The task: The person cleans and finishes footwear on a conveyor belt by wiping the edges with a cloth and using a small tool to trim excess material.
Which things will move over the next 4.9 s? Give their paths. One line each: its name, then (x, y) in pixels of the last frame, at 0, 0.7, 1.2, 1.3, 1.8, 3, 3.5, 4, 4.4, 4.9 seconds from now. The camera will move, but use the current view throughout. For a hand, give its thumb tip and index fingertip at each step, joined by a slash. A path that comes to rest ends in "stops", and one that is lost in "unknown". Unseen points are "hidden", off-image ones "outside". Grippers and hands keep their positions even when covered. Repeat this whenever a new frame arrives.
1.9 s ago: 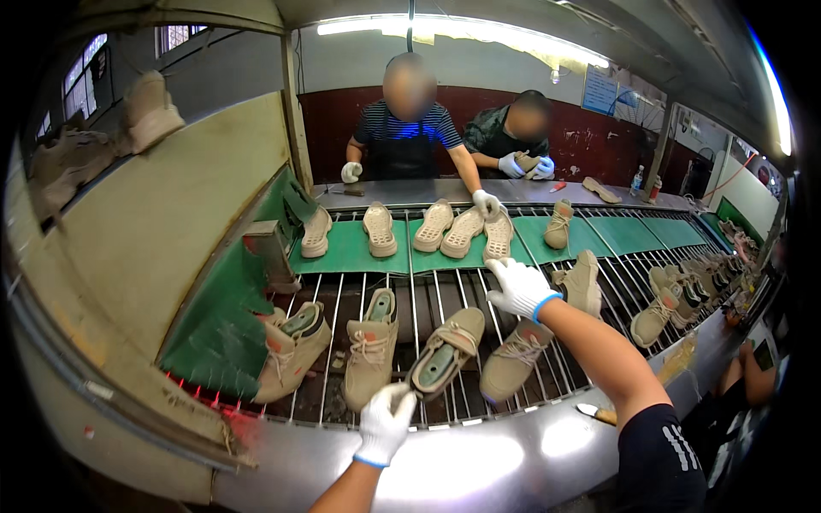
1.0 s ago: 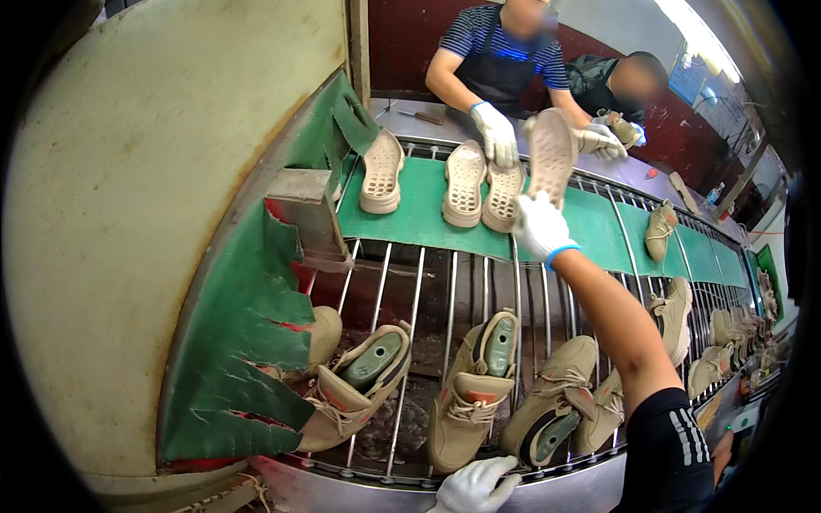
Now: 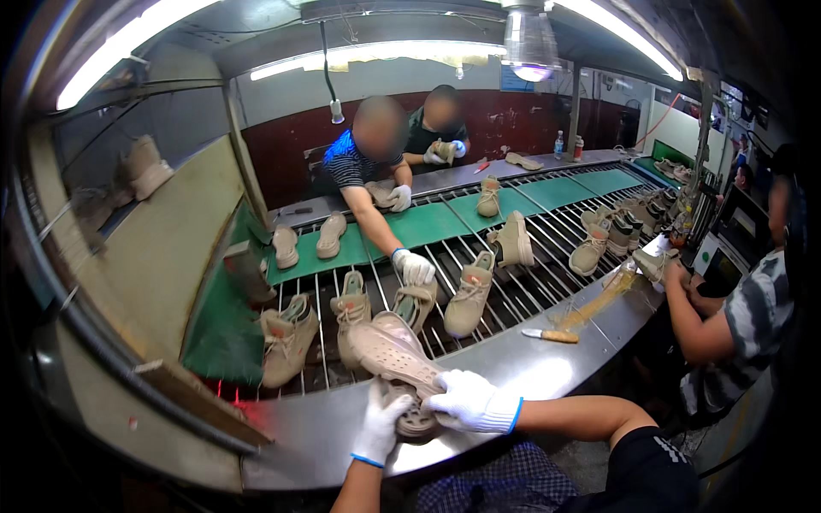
beige rubber sole: (393, 358) (301, 441) stops
beige rubber sole: (409, 385) (405, 402) (405, 400) (405, 400) (416, 403) (491, 439) (508, 431) (511, 433) (509, 432) (491, 415)
khaki lace-up shoe: (470, 295) (470, 295) (468, 307) (473, 306) (509, 411) (525, 478) (531, 474) (530, 473) (529, 472) (504, 463)
left hand: (399, 396)/(386, 370) (356, 453)/(333, 435) (432, 457)/(412, 438) (436, 459)/(417, 440) (511, 406)/(471, 380) (487, 449)/(489, 425) (497, 438)/(501, 423) (496, 441)/(502, 426) (495, 440)/(501, 425) (493, 430)/(478, 403)
right hand: (436, 413)/(427, 405) (453, 377)/(447, 347) (463, 292)/(475, 280) (469, 288)/(481, 286) (554, 378)/(549, 377) (534, 460)/(511, 471) (537, 461)/(518, 467) (540, 457)/(514, 461) (538, 455)/(513, 460) (515, 444)/(496, 450)

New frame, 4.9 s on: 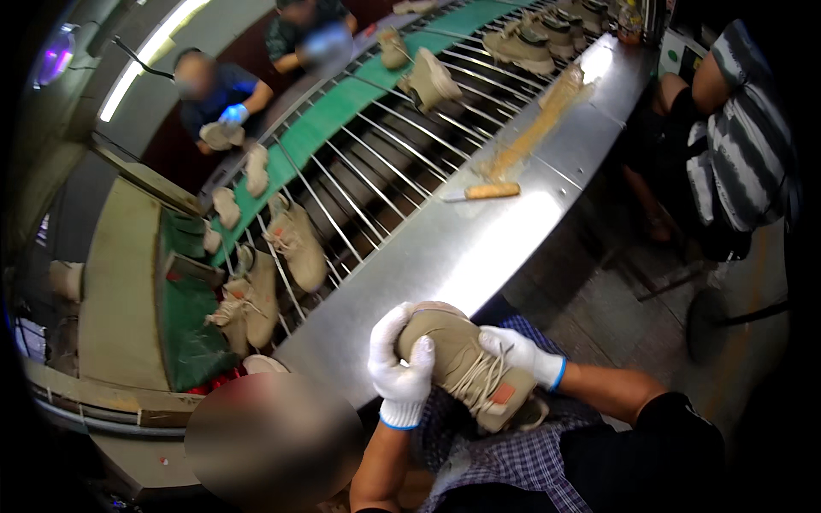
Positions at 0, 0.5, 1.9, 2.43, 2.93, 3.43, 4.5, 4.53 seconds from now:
beige rubber sole: (439, 310) (398, 377) (398, 398) (382, 383) (410, 370) (400, 378) (391, 396) (393, 397)
khaki lace-up shoe: (468, 368) (430, 431) (428, 441) (412, 431) (467, 397) (461, 414) stops
left hand: (427, 341)/(399, 312) (362, 395)/(351, 381) (354, 396)/(366, 386) (333, 387)/(362, 376) (435, 393)/(406, 366) (422, 379)/(388, 360) (423, 392)/(418, 355) (422, 393)/(417, 356)
right hand: (479, 339)/(466, 345) (438, 381)/(418, 368) (434, 399)/(402, 381) (420, 433)/(376, 378) (453, 328)/(424, 282) (421, 355)/(404, 315) (450, 375)/(425, 348) (451, 375)/(427, 348)

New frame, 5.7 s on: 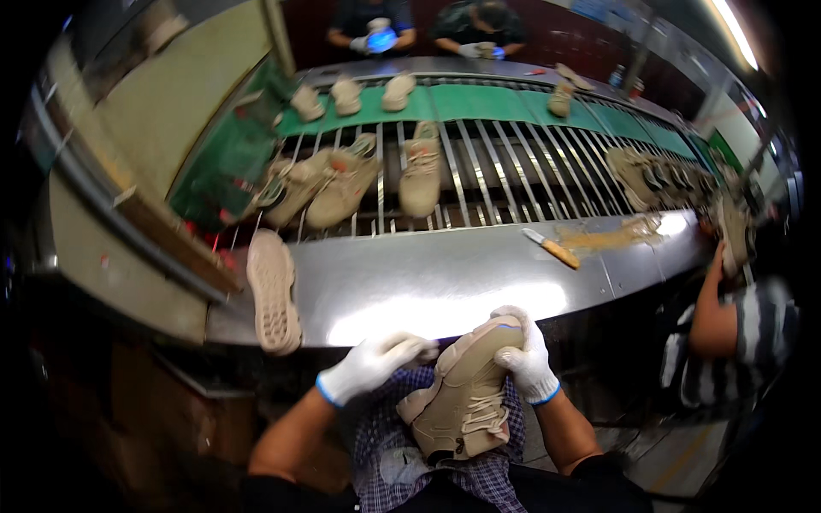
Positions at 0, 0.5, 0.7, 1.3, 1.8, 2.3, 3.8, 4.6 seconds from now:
beige rubber sole: (453, 355) (458, 356) (457, 399) (464, 411) (465, 394) (460, 392) (387, 279) (402, 260)
khaki lace-up shoe: (470, 395) (439, 355) (458, 369) (455, 363) (452, 359) (445, 365) (390, 314) (397, 300)
wooden-handled knife: (552, 249) (552, 249) (552, 249) (552, 249) (552, 249) (552, 249) (537, 230) (425, 277)
left hand: (416, 345)/(428, 346) (391, 288)/(416, 287) (466, 331)/(473, 342) (453, 428)/(444, 392) (459, 414)/(439, 385) (419, 404)/(406, 353) (363, 343)/(337, 343) (387, 334)/(365, 275)
right hand: (493, 358)/(496, 310) (487, 415)/(474, 365) (456, 430)/(465, 382) (457, 433)/(474, 387) (462, 419)/(471, 369) (456, 409)/(454, 353) (551, 246)/(548, 227) (422, 297)/(443, 285)

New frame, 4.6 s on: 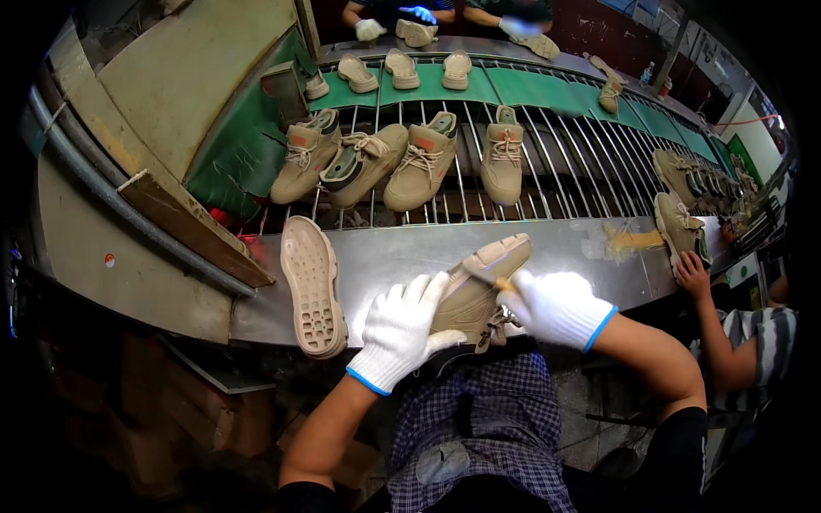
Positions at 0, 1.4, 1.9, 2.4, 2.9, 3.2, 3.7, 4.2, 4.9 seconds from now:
beige rubber sole: (481, 263) (581, 250) (533, 312) (533, 272) (532, 271) (528, 271) (524, 277) (584, 161) hidden
khaki lace-up shoe: (472, 305) (567, 284) (523, 343) (524, 306) (521, 303) (517, 306) (479, 303) (568, 179) hidden
wooden-handled knife: (498, 281) hidden (586, 252) (565, 249) (533, 319) (586, 297) (613, 267) stops
left hand: (456, 339)/(440, 276) (588, 330)/(599, 289) (555, 386)/(570, 376) (497, 260)/(498, 236) (500, 279)/(501, 270) (509, 279)/(507, 270) (398, 292)/(390, 280) (411, 296)/(404, 290) (411, 304)/(401, 297)
right hand: (503, 305)/(521, 292) (615, 255)/(608, 240) (569, 342)/(577, 334) (575, 258)/(577, 243) (529, 323)/(511, 335) (589, 311)/(579, 310) (477, 333)/(469, 263) (573, 188)/(569, 182) (512, 138)/(523, 138)

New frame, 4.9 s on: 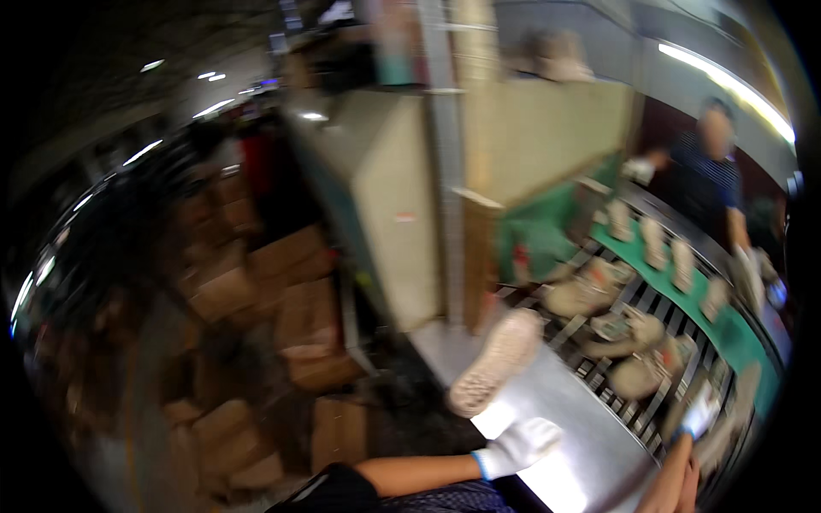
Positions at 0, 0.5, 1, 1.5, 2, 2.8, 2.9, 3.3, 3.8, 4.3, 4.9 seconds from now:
beige rubber sole: (496, 362) (496, 362) (505, 360) (558, 469) outside outside (542, 512) (549, 508) (546, 510) (533, 512) (541, 486)
khaki lace-up shoe: (686, 408) (632, 479) outside outside outside outside outside outside outside outside outside
left hand: (558, 443)/(559, 433) (577, 435)/(576, 429) (552, 331)/(541, 303) (607, 430)/(616, 421) outside outside/(568, 511) (549, 512)/(569, 511) (555, 507)/(572, 504) (549, 511)/(569, 508) outside (552, 468)/(556, 447)
right hand: (712, 386)/(717, 393) (628, 459)/(639, 450) outside outside outside outside outside outside outside outside outside

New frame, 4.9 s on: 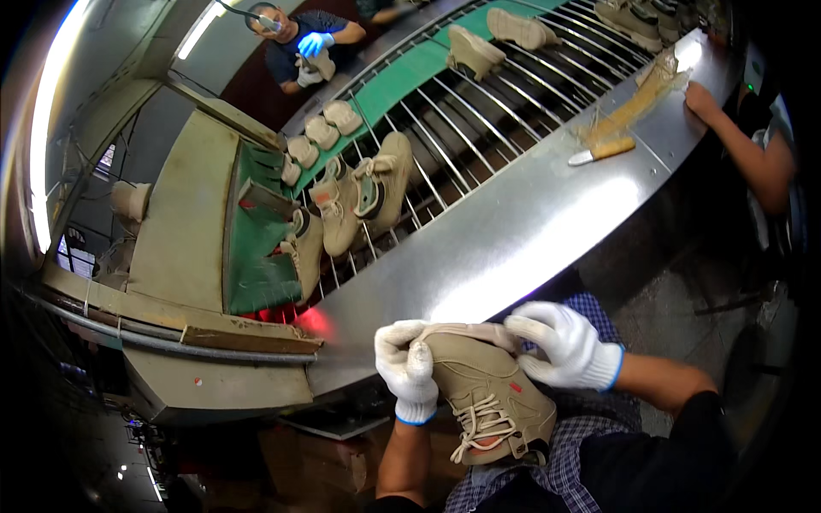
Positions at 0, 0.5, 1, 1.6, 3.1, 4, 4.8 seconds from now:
beige rubber sole: (475, 333) (442, 340) (454, 339) (461, 356) (466, 391) (490, 345) (432, 415)
khaki lace-up shoe: (491, 398) (491, 410) (479, 403) (478, 407) (509, 381) (510, 394) (468, 408)
left hand: (422, 344)/(411, 330) (425, 350)/(413, 329) (402, 341)/(407, 329) (391, 345)/(397, 326) (474, 311)/(481, 307) (480, 372)/(480, 327) (447, 312)/(453, 303)
right hand: (517, 354)/(505, 330) (452, 341)/(435, 327) (505, 347)/(478, 322) (506, 370)/(472, 345) (507, 345)/(485, 289) (514, 344)/(498, 303) (452, 332)/(433, 263)

